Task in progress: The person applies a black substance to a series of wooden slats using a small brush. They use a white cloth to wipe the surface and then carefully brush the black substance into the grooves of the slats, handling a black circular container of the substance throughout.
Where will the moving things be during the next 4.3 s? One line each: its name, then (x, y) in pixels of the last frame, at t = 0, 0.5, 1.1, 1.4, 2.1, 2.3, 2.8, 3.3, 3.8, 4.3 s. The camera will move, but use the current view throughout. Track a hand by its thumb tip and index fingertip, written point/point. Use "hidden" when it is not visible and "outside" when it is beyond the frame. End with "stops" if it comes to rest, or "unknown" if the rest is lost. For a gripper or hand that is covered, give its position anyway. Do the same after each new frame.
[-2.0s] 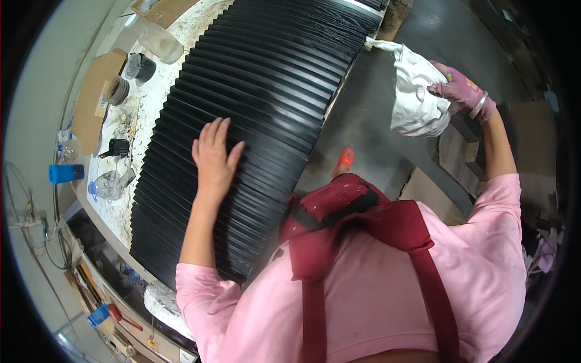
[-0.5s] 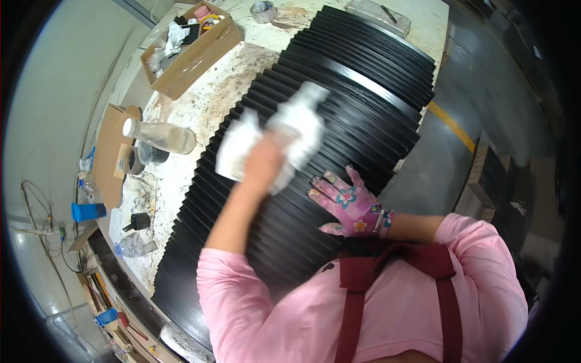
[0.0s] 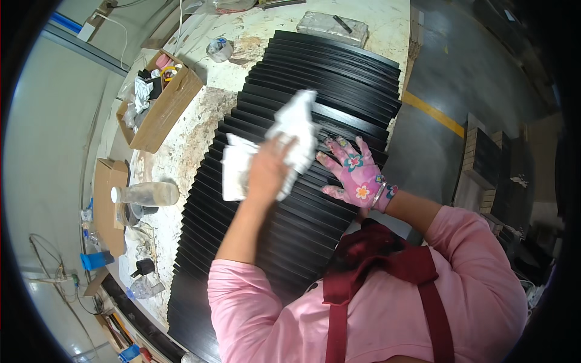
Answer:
white cloth: (277, 143) (318, 161) (293, 111) (230, 147) (272, 220) (256, 243) (256, 235) (254, 239) (253, 237) (254, 234)
clear bottle with white cap: (148, 194) (148, 194) (148, 194) (148, 194) (148, 194) (148, 194) (148, 194) (148, 194) (148, 194) (147, 180)
left hand: (283, 163)/(294, 140) (305, 174)/(310, 146) (296, 129)/(304, 102) (211, 147)/(216, 141) (260, 220)/(243, 201) outside/(200, 351) (154, 357)/outside outside (140, 332)/(147, 313) (167, 177)/(146, 184)
right hand: (325, 188)/(323, 153) (355, 184)/(338, 162) (353, 118)/(351, 90) (352, 118)/(347, 86) (283, 210)/(267, 159) (268, 250)/(240, 222) (268, 244)/(242, 217) (266, 248)/(242, 220) (264, 249)/(240, 221) (262, 254)/(239, 225)

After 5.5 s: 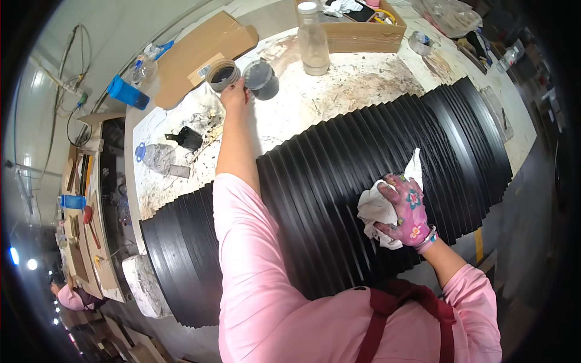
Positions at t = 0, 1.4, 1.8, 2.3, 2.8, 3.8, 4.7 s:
white cloth: (381, 209) (383, 204) (402, 203) stops
round container of black paste: (262, 82) (302, 96) (389, 197) (451, 217) (430, 220) (461, 204) (415, 136)
small wooden-handled brush: hidden (314, 89) (402, 189) (476, 215) (463, 223) (490, 212) (499, 133)
left hand: (240, 76)/(242, 83) (320, 121)/(278, 82) (394, 223)/(384, 172) (451, 239)/(452, 202) (439, 242)/(438, 202) (466, 225)/(464, 182) (436, 156)/(413, 120)
right hand: (375, 226)/(381, 187) (376, 225)/(383, 183) (445, 206)/(454, 169) (487, 210)/(485, 198) (465, 229)/(468, 220) (498, 213)/(491, 215) (503, 132)/(494, 130)

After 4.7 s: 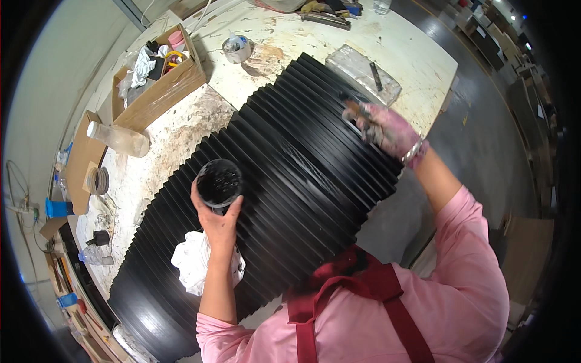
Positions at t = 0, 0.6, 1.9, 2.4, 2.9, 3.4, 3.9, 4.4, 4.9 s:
round container of black paste: (220, 183) (215, 192) (220, 193) (221, 192) (222, 192) (222, 192) (223, 191) (222, 190) (209, 188)
small wooden-handled brush: (356, 109) (301, 57) (290, 61) (290, 59) (293, 66) (286, 66) (289, 70) (288, 53) (369, 64)
left hand: (242, 199)/(200, 177) (238, 201)/(191, 190) (245, 203)/(197, 188) (246, 204)/(197, 188) (247, 204)/(198, 188) (248, 204)/(199, 187) (249, 203)/(198, 187) (245, 202)/(198, 185) (228, 196)/(192, 183)
right hand: (362, 105)/(348, 108) (303, 52)/(303, 54) (290, 53)/(293, 53) (293, 52)/(293, 54) (294, 57)/(294, 59) (290, 59)/(289, 60) (291, 61)/(292, 62) (294, 47)/(293, 49) (382, 68)/(374, 63)

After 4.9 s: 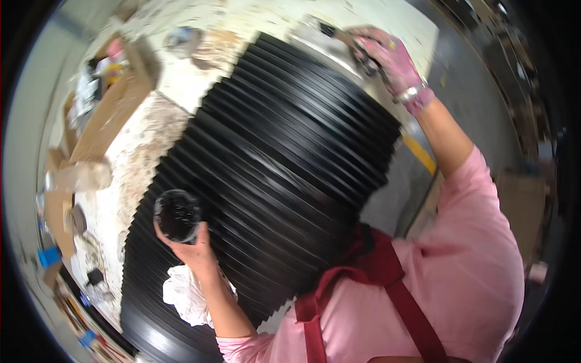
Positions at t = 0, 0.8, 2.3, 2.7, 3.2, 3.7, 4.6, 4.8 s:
round container of black paste: (178, 216) (154, 266) (145, 275) (146, 276) (146, 275) (146, 276) (142, 275) (138, 272)
small wooden-handled brush: (341, 35) (423, 180) (193, 116) (193, 120) (183, 127) (181, 125) (193, 121) (284, 129)
left hand: (200, 221)/(159, 214) (183, 280)/(131, 264) (163, 282)/(132, 274) (163, 283)/(133, 274) (164, 282)/(133, 274) (164, 284)/(133, 274) (156, 278)/(130, 274) (150, 276)/(129, 272)
right hand: (358, 39)/(347, 33) (431, 193)/(425, 176) (193, 108)/(197, 107) (189, 109)/(192, 108) (179, 119)/(184, 115) (180, 119)/(184, 115) (200, 121)/(202, 109) (297, 137)/(289, 120)

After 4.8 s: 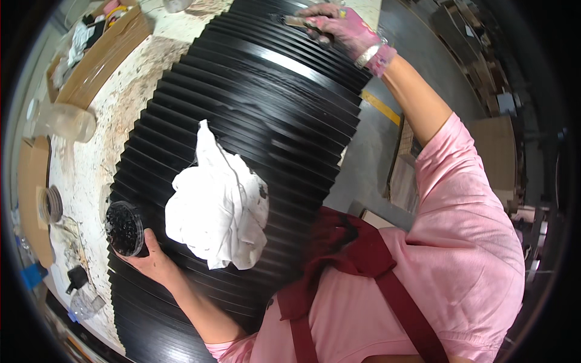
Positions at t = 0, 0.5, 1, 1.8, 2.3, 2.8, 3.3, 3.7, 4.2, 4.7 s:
round container of black paste: (126, 229) (124, 222) (123, 223) (125, 220) (123, 287) (145, 309) (146, 309) (145, 308) (145, 306) (131, 309)
small wooden-handled brush: (292, 21) (369, 111) (356, 140) (364, 130) (330, 117) (150, 109) (139, 117) (137, 121) (151, 162) (184, 171)
left hand: (142, 229)/(115, 235) (140, 221)/(114, 226) (139, 221)/(112, 226) (140, 219)/(113, 223) (141, 285)/(110, 292) (162, 307)/(133, 314) (164, 307)/(133, 313) (163, 307)/(132, 313) (165, 305)/(132, 310) (145, 305)/(126, 310)
right hand: (305, 21)/(295, 17) (377, 117)/(370, 113) (364, 142)/(362, 139) (369, 136)/(366, 133) (340, 118)/(336, 113) (157, 104)/(162, 101) (142, 112)/(146, 108) (136, 112)/(140, 108) (146, 159)/(149, 153) (192, 164)/(191, 164)

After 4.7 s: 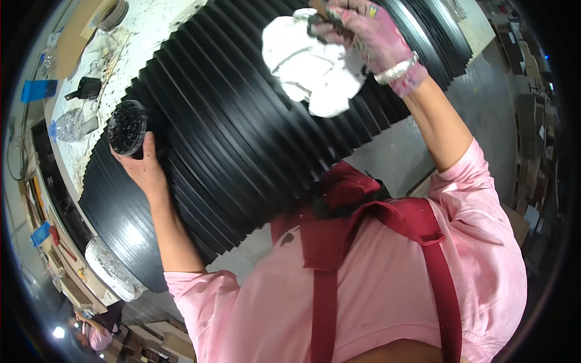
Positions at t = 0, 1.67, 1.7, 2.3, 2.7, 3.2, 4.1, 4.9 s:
round container of black paste: (128, 128) (140, 112) (140, 112) (143, 108) (139, 106) (117, 185) (136, 239) (141, 237)
small wooden-handled brush: (320, 9) (300, 207) (306, 204) (309, 204) (316, 198) (316, 180) (182, 117) (101, 126)
left hand: (148, 129)/(120, 129) (163, 118)/(123, 107) (163, 118)/(123, 107) (166, 116)/(124, 105) (162, 117)/(123, 104) (135, 200)/(99, 177) (160, 249)/(116, 232) (163, 247)/(118, 228)
right hand: (334, 7)/(329, 10) (308, 214)/(314, 206) (312, 212)/(317, 205) (313, 211)/(316, 205) (323, 209)/(323, 203) (322, 188)/(322, 181) (182, 119)/(191, 116) (101, 125)/(107, 121)

